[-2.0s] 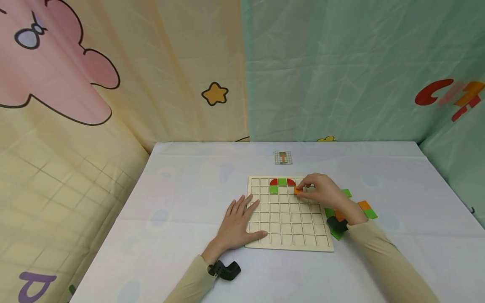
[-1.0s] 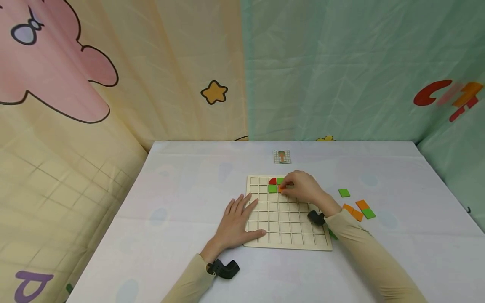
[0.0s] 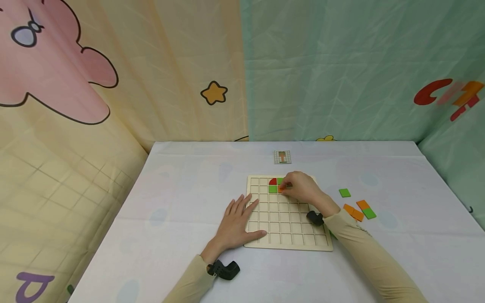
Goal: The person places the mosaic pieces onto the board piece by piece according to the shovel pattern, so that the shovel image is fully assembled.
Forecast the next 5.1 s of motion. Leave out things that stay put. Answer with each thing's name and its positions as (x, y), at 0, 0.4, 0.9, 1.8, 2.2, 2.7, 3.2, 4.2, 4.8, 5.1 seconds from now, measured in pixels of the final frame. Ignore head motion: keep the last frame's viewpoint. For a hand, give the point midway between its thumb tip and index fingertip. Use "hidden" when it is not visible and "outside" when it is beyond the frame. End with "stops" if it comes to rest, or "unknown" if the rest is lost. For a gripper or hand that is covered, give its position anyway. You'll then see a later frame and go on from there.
green square tile: (329, 212) (329, 212) (329, 212) (328, 211) (328, 210) (329, 209) (323, 198) (295, 188) (292, 189) (291, 189)
right hand: (280, 193) (283, 191) (303, 186) (325, 211) (327, 213) (328, 210) (324, 197) (296, 186) stops

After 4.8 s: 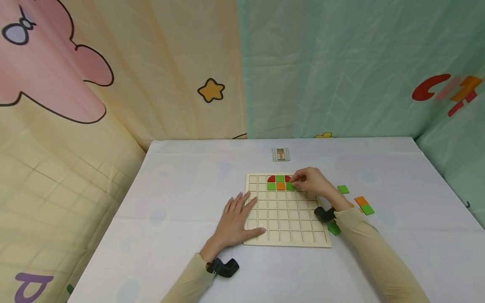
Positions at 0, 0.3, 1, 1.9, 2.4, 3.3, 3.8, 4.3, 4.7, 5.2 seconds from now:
orange square tile: hidden hidden hidden (338, 209) (335, 206) (332, 203) (329, 203) (315, 196) (295, 194) (280, 193)
right hand: (291, 184) (291, 184) (293, 183) (333, 208) (332, 209) (329, 206) (327, 202) (314, 195) (294, 192) (277, 190)

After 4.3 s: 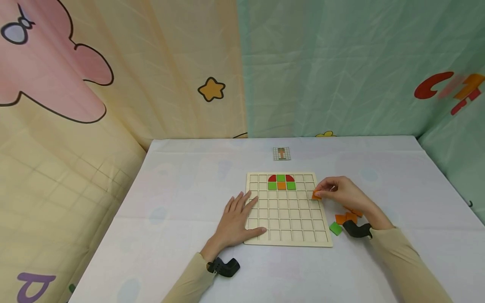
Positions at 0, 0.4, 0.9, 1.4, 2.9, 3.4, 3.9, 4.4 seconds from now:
orange square tile: (316, 195) (296, 194) (281, 192) (273, 194) stops
right hand: (315, 195) (295, 191) (277, 190) (273, 192) (292, 191) (331, 200) (345, 207) (348, 207)

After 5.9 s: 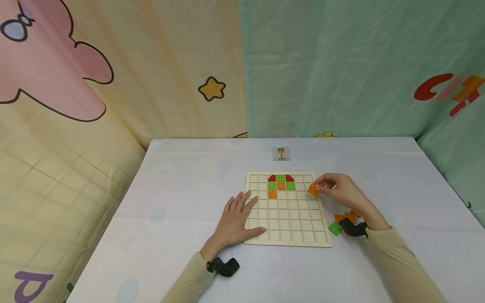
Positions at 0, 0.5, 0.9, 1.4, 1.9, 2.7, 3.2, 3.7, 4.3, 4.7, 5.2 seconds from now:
orange square tile: (313, 189) (292, 191) (284, 194) stops
orange square tile: (339, 218) (339, 218) (339, 218) (339, 218) (339, 218) (339, 218) (339, 218) (339, 217) (336, 213) (334, 212) (330, 206)
right hand: (314, 189) (293, 190) (285, 192) (282, 193) (282, 192) (308, 189) (336, 207) (339, 218) (334, 214) (333, 213) (331, 207)

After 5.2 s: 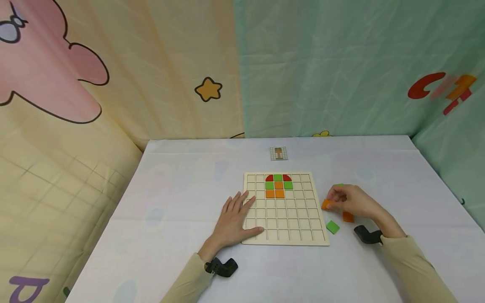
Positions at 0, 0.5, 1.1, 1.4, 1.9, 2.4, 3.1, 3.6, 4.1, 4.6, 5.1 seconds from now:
orange square tile: (327, 205) (303, 194) (290, 193) stops
orange square tile: (359, 199) (359, 199) (359, 199) (359, 199) (359, 199) (358, 198) (358, 197) (357, 197) (354, 196) (345, 186) (316, 189)
right hand: (328, 206) (305, 193) (291, 192) (290, 192) (290, 192) (319, 186) (359, 196) (359, 199) (354, 196) (347, 187) (318, 189)

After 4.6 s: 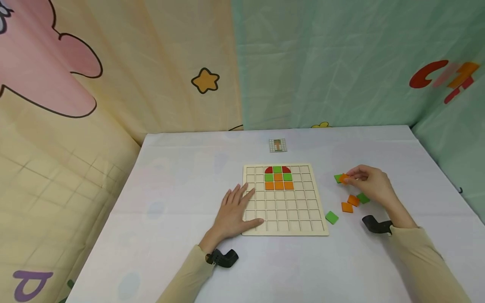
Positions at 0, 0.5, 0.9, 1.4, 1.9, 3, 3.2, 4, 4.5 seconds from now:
orange square tile: (344, 178) (315, 182) (292, 186) (282, 192) stops
orange square tile: (347, 207) (347, 207) (347, 207) (347, 207) (347, 207) (347, 207) (347, 207) (342, 205) (337, 202)
right hand: (346, 179) (318, 182) (294, 186) (282, 192) (281, 194) (315, 188) (330, 196) (340, 208) (335, 205)

